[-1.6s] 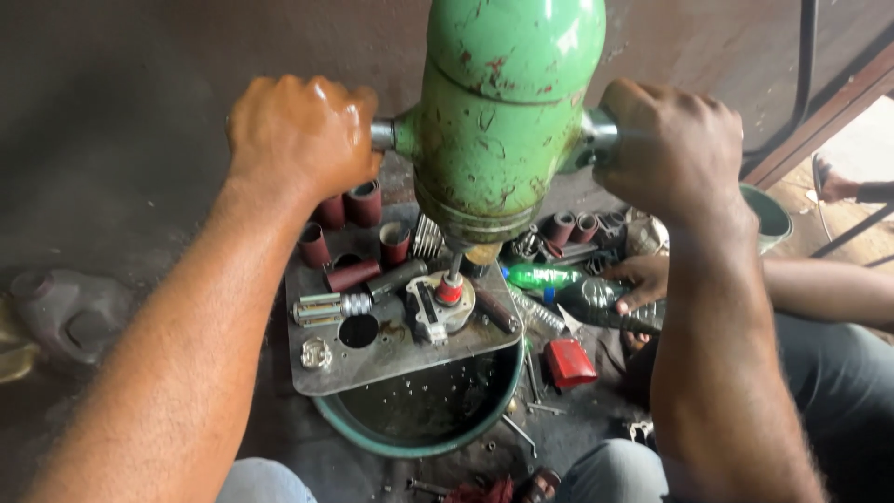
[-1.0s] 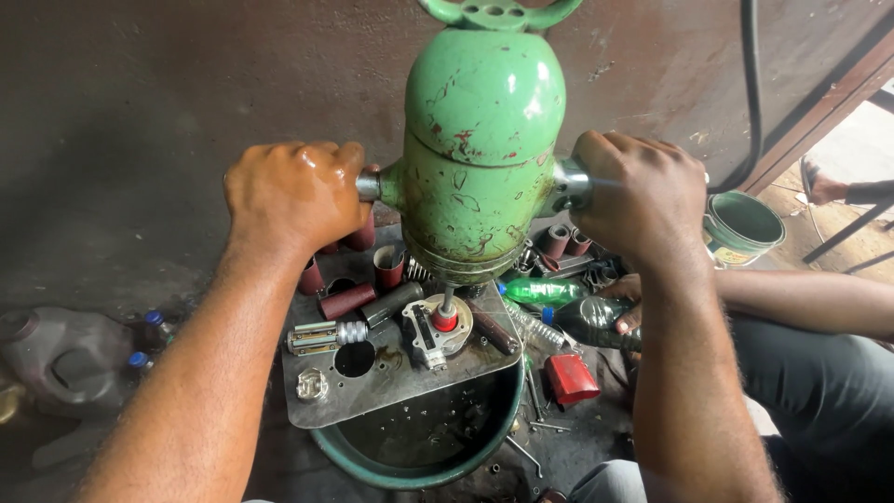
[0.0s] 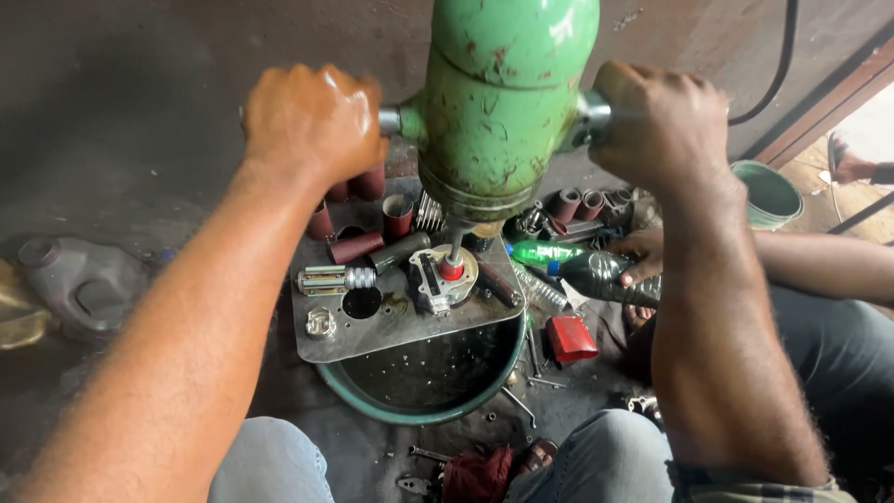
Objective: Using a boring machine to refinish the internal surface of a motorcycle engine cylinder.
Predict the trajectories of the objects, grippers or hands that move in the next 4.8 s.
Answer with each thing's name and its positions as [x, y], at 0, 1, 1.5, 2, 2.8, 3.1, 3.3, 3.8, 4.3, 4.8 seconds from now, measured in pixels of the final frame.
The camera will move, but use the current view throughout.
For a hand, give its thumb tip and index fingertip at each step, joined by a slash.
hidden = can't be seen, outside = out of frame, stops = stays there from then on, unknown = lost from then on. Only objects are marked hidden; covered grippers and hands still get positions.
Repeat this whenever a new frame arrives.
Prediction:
green two-handled boring drill: [500, 105] [494, 105] [490, 125] [497, 101] [496, 89] [490, 104] [488, 109] [496, 109] [499, 93] [500, 91]
left hand: [373, 146]/[357, 127] [366, 120]/[357, 88] [380, 153]/[361, 119] [379, 132]/[353, 112] [367, 101]/[359, 65] [374, 125]/[358, 89] [372, 140]/[356, 116] [372, 136]/[351, 136] [364, 110]/[351, 102] [369, 105]/[354, 82]
right hand: [612, 118]/[615, 106] [612, 122]/[615, 96] [597, 142]/[593, 119] [614, 115]/[618, 93] [620, 106]/[627, 72] [610, 122]/[614, 94] [596, 129]/[604, 101] [598, 127]/[592, 80] [617, 114]/[607, 51] [611, 108]/[626, 55]

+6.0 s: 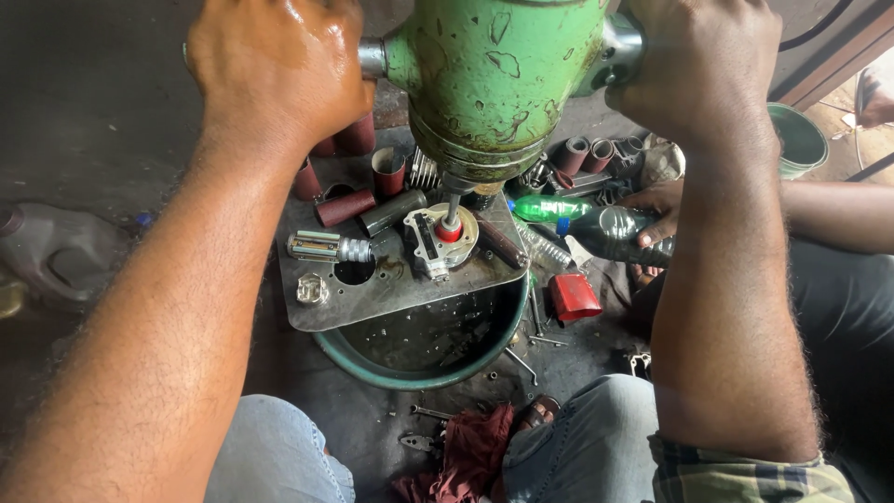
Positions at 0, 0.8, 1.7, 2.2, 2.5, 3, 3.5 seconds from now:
green two-handled boring drill: [496, 59] [510, 80] [502, 43] [503, 35] [503, 42] [503, 55] [501, 72]
left hand: [342, 78]/[326, 74] [374, 114]/[348, 74] [348, 49]/[318, 10] unknown
right hand: [634, 82]/[632, 25] [629, 89]/[627, 41] [658, 52]/[681, 9] [670, 43]/[687, 1] unknown

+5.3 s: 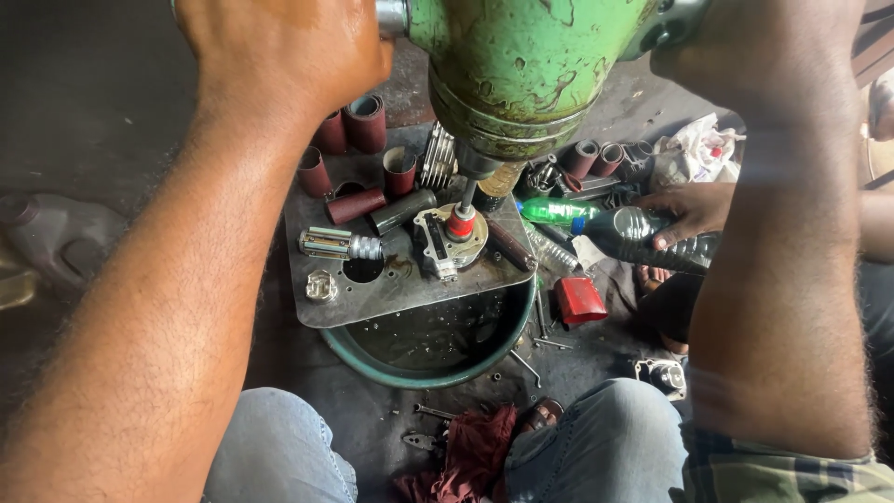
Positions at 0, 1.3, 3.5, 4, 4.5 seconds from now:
green two-handled boring drill: [524, 39] [531, 63] [543, 31] [553, 2] outside
left hand: [373, 36]/[342, 14] [384, 84]/[351, 60] unknown

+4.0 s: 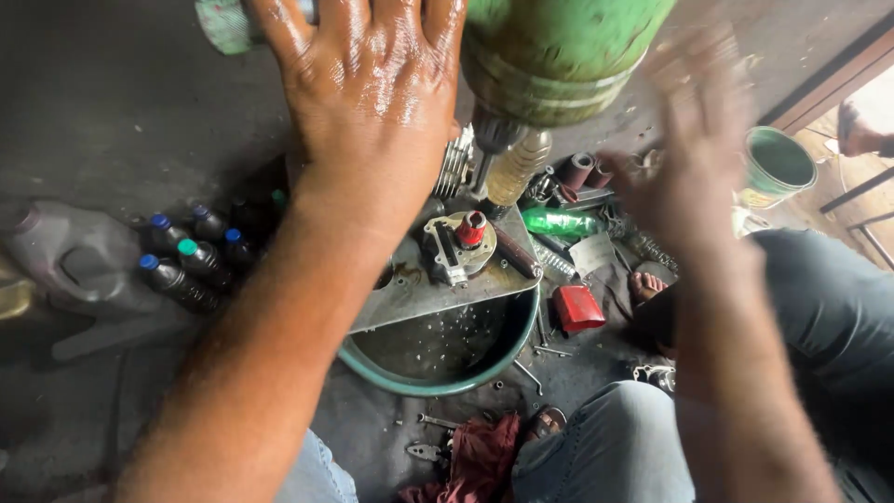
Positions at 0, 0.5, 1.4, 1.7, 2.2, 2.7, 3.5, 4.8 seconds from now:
green two-handled boring drill: [559, 35] outside [451, 106] stops
honing tool with red collar: [471, 231] [472, 239] [473, 251] [412, 298] [414, 303] [422, 298] stops
small silver piston: [333, 298] [333, 298] [333, 298] [333, 298] [333, 298] [333, 298] [333, 298] [417, 246]
teal-capped bottle of yellowish liquid: [515, 168] [515, 168] [533, 154] [533, 198] [582, 180] [608, 287] [621, 269] [600, 275]
left hand: [419, 31]/outside [538, 77]/outside [475, 278]/[467, 244] [402, 300]/[402, 302] [399, 309]/[405, 298] [461, 247]/[464, 242] [448, 242]/[453, 240] [409, 272]/[415, 230]
right hand: [599, 161]/[647, 83] [375, 216]/[371, 194] [502, 206]/[490, 185] [521, 211]/[551, 193] [561, 184]/[598, 166] [582, 290]/[582, 269] [597, 274]/[586, 252] [573, 275]/[564, 247]

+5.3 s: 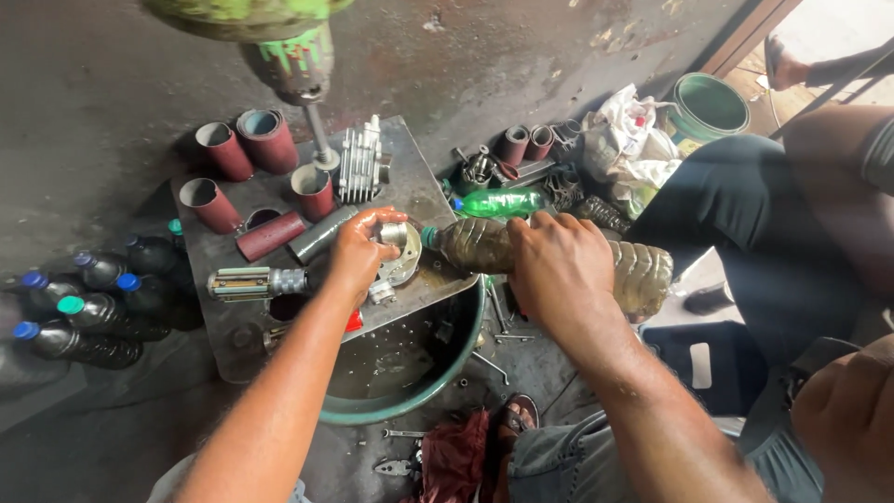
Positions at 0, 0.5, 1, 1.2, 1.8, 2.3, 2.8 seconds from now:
small silver piston: [393, 238] [392, 226] [382, 232] [379, 234] [392, 196] [385, 246] [390, 254]
teal-capped bottle of yellowish liquid: [552, 258] [559, 253] [562, 254] [562, 253] [545, 245] [538, 238] [533, 237]
left hand: [396, 254]/[403, 219] [396, 233]/[391, 211] [391, 206]/[381, 225] [392, 213]/[377, 219] [404, 200]/[399, 185] [391, 255]/[385, 228] [406, 305]/[378, 269]
right hand: [527, 263]/[522, 240] [539, 264]/[535, 236] [537, 265]/[535, 237] [544, 252]/[539, 240] [517, 261]/[530, 223] [513, 261]/[528, 208] [514, 264]/[525, 207]

